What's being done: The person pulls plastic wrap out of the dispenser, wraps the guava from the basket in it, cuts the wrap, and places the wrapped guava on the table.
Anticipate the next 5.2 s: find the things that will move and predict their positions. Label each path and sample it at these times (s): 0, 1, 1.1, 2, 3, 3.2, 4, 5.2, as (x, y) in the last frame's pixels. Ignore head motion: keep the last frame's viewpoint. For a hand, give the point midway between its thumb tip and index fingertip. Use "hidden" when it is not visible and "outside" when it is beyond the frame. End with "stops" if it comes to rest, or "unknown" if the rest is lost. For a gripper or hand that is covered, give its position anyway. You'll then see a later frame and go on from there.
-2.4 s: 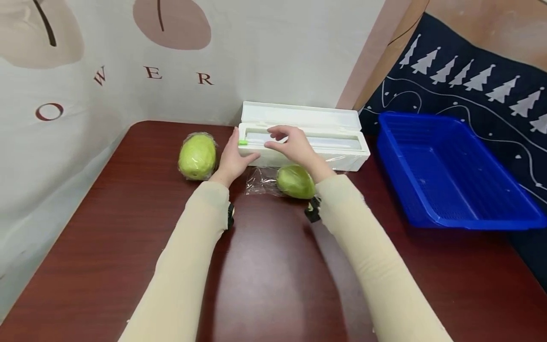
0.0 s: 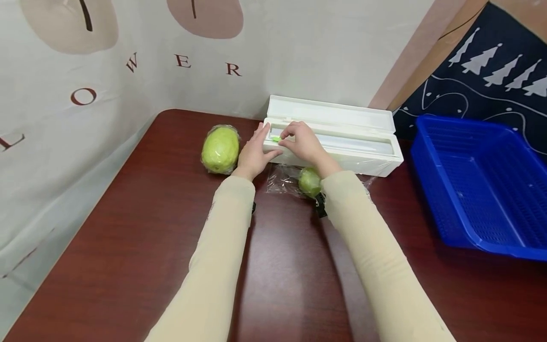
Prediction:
small green cutter slider: (276, 139) (302, 142) (314, 143) (374, 150) (390, 152) (391, 151) (393, 152) (400, 153)
right hand: (273, 141) (300, 144) (308, 145) (370, 152) (388, 153) stops

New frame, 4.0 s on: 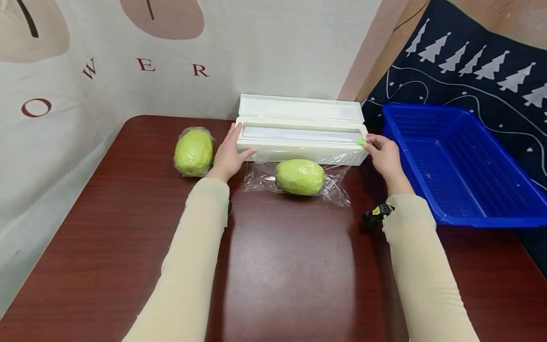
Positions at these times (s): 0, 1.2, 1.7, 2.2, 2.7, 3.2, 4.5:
right hand: (359, 142) (359, 144) (353, 150) (352, 158) (349, 176) (318, 160) (307, 162)

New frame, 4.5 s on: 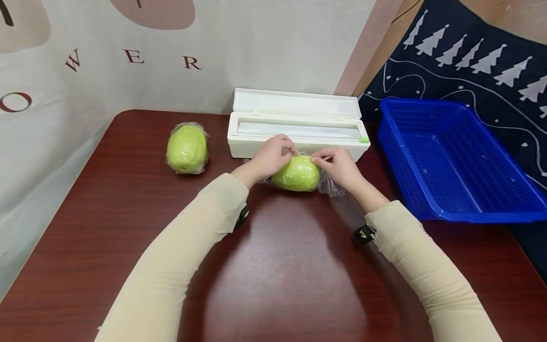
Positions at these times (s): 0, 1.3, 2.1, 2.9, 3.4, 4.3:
clear plastic wrap sheet: (301, 175) (295, 173) (305, 172) (299, 173) (296, 174) (288, 178)
left hand: (288, 154) (291, 162) (287, 171) (286, 172) (285, 173) (263, 158)
right hand: (304, 158) (297, 171) (315, 190) (306, 160) (289, 175) (289, 182)

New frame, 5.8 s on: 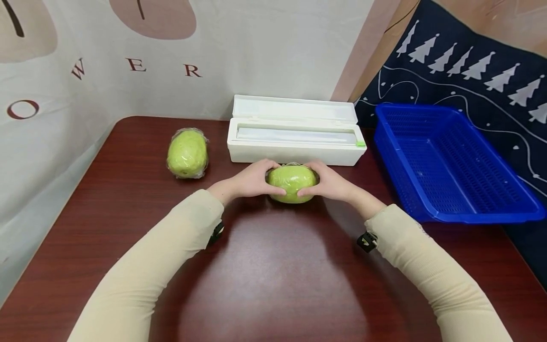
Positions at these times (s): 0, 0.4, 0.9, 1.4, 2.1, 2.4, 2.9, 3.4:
left hand: (276, 181) (272, 178) (274, 175) (273, 171) (265, 173) (279, 184) (272, 177) unknown

